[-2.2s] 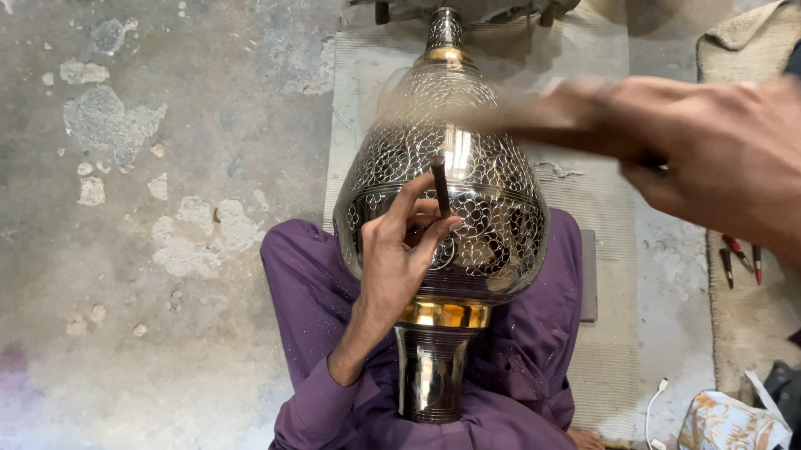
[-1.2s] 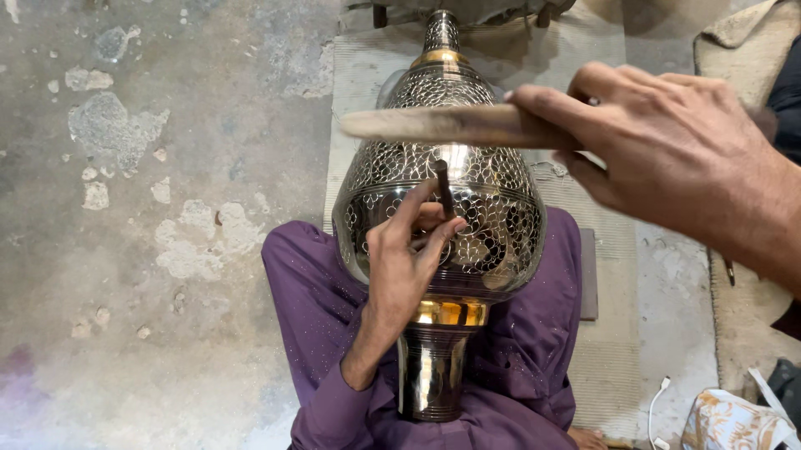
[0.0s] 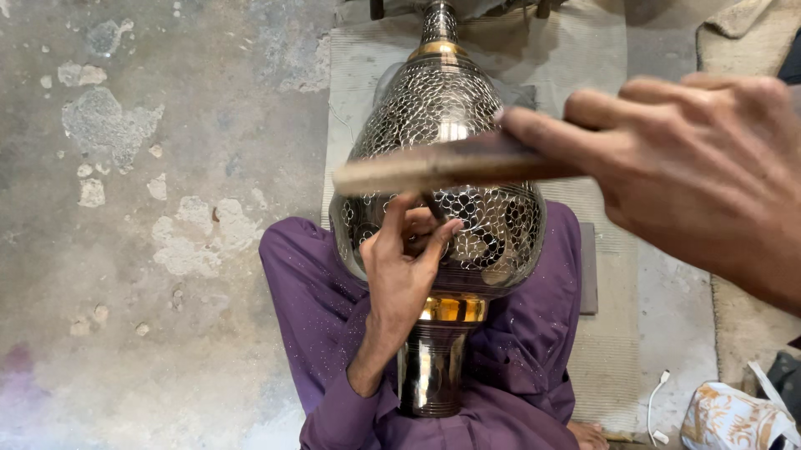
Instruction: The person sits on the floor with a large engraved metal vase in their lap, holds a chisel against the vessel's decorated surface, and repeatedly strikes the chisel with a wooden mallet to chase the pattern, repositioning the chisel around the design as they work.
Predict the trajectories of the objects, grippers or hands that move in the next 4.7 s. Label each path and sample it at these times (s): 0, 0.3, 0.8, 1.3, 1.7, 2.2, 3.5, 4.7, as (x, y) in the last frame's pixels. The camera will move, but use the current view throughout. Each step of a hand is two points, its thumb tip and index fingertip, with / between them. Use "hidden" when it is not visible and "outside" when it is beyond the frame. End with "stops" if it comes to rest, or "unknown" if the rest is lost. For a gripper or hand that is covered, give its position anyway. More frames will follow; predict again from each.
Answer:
dark metal chisel: (433, 206) (428, 200) (436, 200) (464, 186) (488, 197) (498, 210) (426, 217) (468, 195)
flat wooden mallet stick: (482, 160) (484, 148) (495, 151) (550, 150) (583, 193) (595, 223) (458, 173) (543, 119)
left hand: (454, 223)/(432, 199) (455, 220)/(430, 194) (454, 222)/(436, 189) (461, 210)/(461, 173) (471, 223)/(490, 171) (470, 235)/(504, 196) (445, 228)/(424, 208) (461, 225)/(465, 183)
right hand: (590, 155)/(530, 120) (601, 136)/(531, 107) (605, 143)/(546, 110) (655, 186)/(608, 122) (638, 247)/(637, 194) (601, 271)/(622, 228) (553, 172)/(503, 132) (626, 204)/(607, 117)

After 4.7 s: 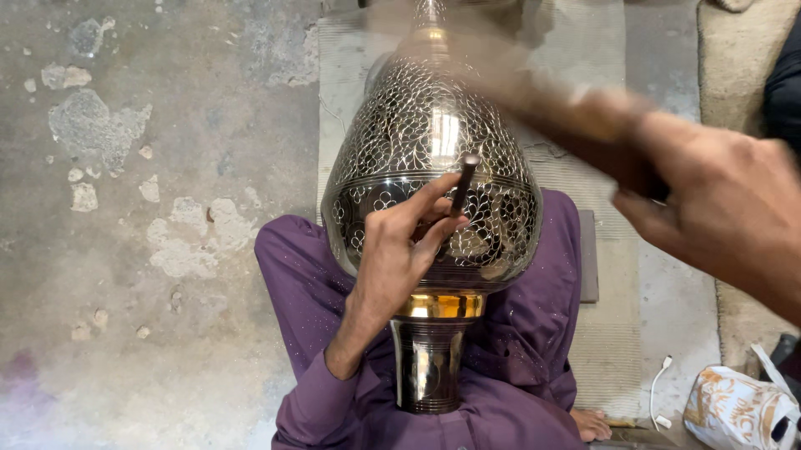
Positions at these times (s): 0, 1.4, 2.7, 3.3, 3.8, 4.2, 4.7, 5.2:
dark metal chisel: (463, 188) (443, 186) (424, 225) (415, 225) (432, 208) (459, 203) (467, 205) (508, 219)
flat wooden mallet stick: (538, 106) (554, 186) (419, 192) (384, 181) (421, 123) (514, 153) (554, 171) (640, 197)
left hand: (458, 217)/(460, 175) (455, 223)/(439, 173) (446, 231)/(425, 219) (444, 233)/(425, 223) (452, 230)/(433, 199) (463, 230)/(455, 191) (463, 229)/(465, 186) (477, 248)/(510, 209)
right hand: (625, 191)/(604, 102) (623, 229)/(603, 171) (547, 164)/(485, 133) (534, 176)/(468, 125) (574, 166)/(534, 94) (632, 164)/(580, 113) (652, 199)/(625, 146) (634, 243)/(670, 207)

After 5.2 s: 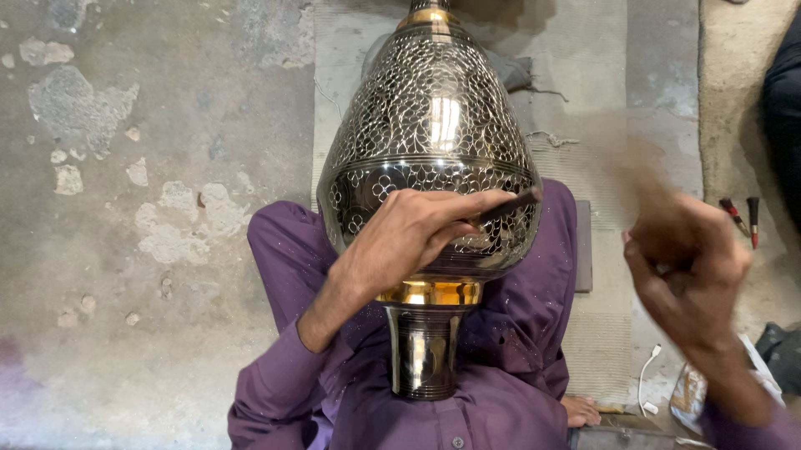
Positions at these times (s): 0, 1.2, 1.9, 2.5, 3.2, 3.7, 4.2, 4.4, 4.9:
dark metal chisel: (506, 207) (471, 178) (468, 178) (466, 182) (431, 218) (430, 222) (449, 205) (466, 200) (510, 213)
flat wooden mallet stick: (638, 188) (567, 194) (548, 132) (603, 53) (496, 174) (457, 145) (486, 128) (546, 126) (719, 147)
left hand: (474, 237)/(509, 197) (457, 212)/(466, 164) (460, 210)/(465, 166) (465, 213)/(460, 172) (453, 229)/(430, 206) (454, 235)/(426, 208) (462, 227)/(446, 198) (465, 227)/(460, 186) (473, 230)/(507, 197)
right hand: (630, 234)/(668, 198) (611, 247)/(607, 189) (649, 160)/(609, 80) (643, 137)/(619, 50) (638, 166)/(550, 123) (633, 176)/(572, 100) (633, 169)/(580, 94) (649, 185)/(613, 106) (627, 229)/(651, 190)

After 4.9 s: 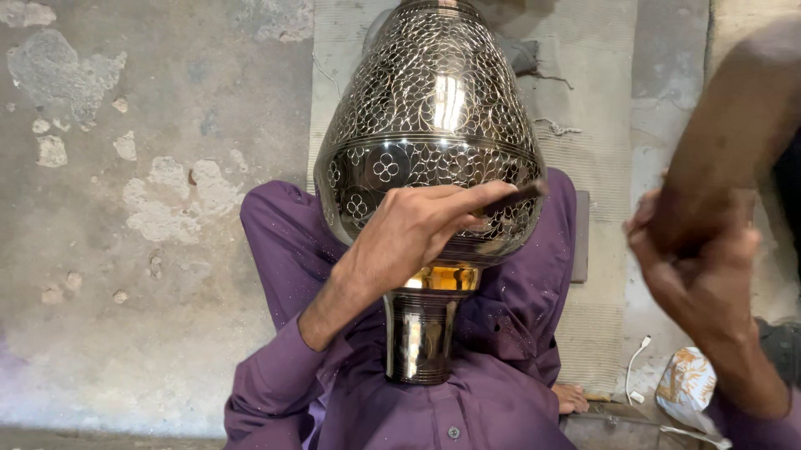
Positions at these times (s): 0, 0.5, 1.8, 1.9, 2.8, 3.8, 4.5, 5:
dark metal chisel: (511, 200) (532, 243) (474, 169) (475, 166) (460, 184) hidden (485, 184) (484, 197)
flat wooden mallet stick: (726, 138) (583, 248) (541, 126) (587, 73) (515, 137) (471, 214) (551, 165) (567, 175)
left hand: (472, 216)/(508, 183) (468, 233)/(522, 223) (461, 199)/(471, 148) (461, 199)/(469, 149) (455, 207)/(454, 166) (431, 226)/(421, 219) (458, 211)/(484, 164) (460, 217)/(488, 175)
right hand: (628, 219)/(655, 180) (591, 268)/(610, 255) (658, 186)/(615, 96) (651, 165)/(634, 70) (622, 167)/(571, 101) (618, 206)/(529, 162) (608, 223)/(602, 156) (674, 212)/(654, 156)

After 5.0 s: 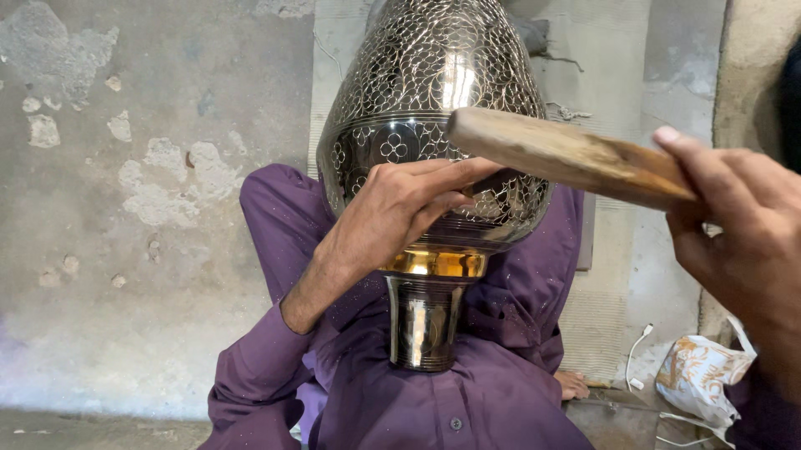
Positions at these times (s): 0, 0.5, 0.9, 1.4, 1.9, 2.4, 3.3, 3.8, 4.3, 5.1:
dark metal chisel: (491, 180) (491, 179) (499, 184) (453, 177) (421, 198) (471, 171) (479, 184) (501, 204) (525, 214) (446, 196)
flat wooden mallet stick: (576, 159) (567, 153) (663, 96) (561, 94) (448, 147) (556, 128) (570, 163) (592, 204) (608, 235) (548, 168)
left hand: (465, 201)/(496, 157) (464, 205)/(497, 158) (465, 208)/(496, 165) (448, 202)/(445, 162) (437, 210)/(418, 193) (456, 202)/(459, 155) (464, 206)/(478, 161) (470, 214)/(511, 185) (468, 216)/(515, 197) (447, 207)/(444, 180)
right hand: (684, 197)/(668, 138) (661, 184)/(650, 129) (646, 186)/(664, 122) (652, 179)/(641, 87) (636, 165)/(560, 92) (657, 178)/(634, 108) (669, 198)/(644, 136) (653, 227)/(667, 212) (612, 251)/(637, 231) (683, 198)/(647, 141)

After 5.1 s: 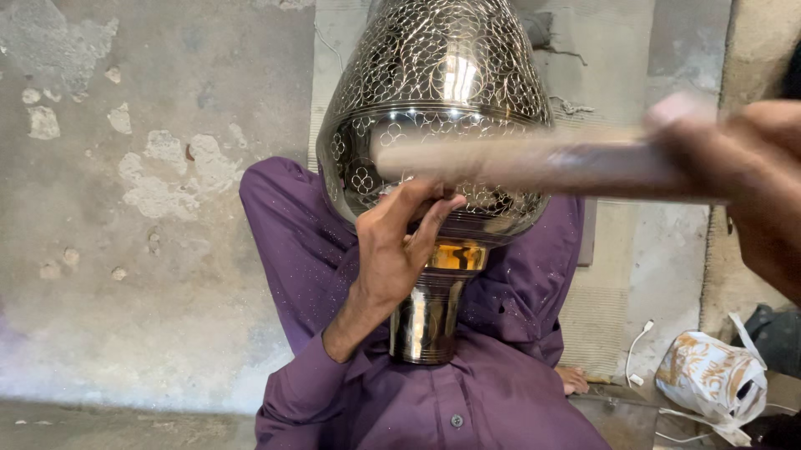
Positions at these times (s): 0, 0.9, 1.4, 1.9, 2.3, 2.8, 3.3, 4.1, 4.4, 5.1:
dark metal chisel: (447, 190) (430, 195) (420, 198) (440, 192) (456, 188) (526, 205) (532, 237) (539, 235) (543, 225) (482, 173)
flat wooden mallet stick: (551, 162) (534, 210) (527, 159) (423, 228) (542, 155) (610, 199) (652, 286) (569, 225) (607, 253) (616, 174)
left hand: (449, 201)/(445, 174) (427, 229)/(420, 217) (451, 208)/(424, 194) (434, 222)/(430, 203) (457, 202)/(447, 178) (482, 219)/(524, 190) (486, 224)/(537, 218) (504, 219)/(543, 216) (489, 209)/(535, 206) (461, 201)/(475, 155)
right hand: (687, 193)/(651, 135) (652, 194)/(578, 133) (669, 164)/(620, 101) (636, 181)/(562, 122) (689, 171)/(629, 94) (652, 224)/(675, 202) (606, 260)/(620, 256) (555, 277)/(587, 242) (588, 279)/(626, 262) (660, 228)/(674, 175)

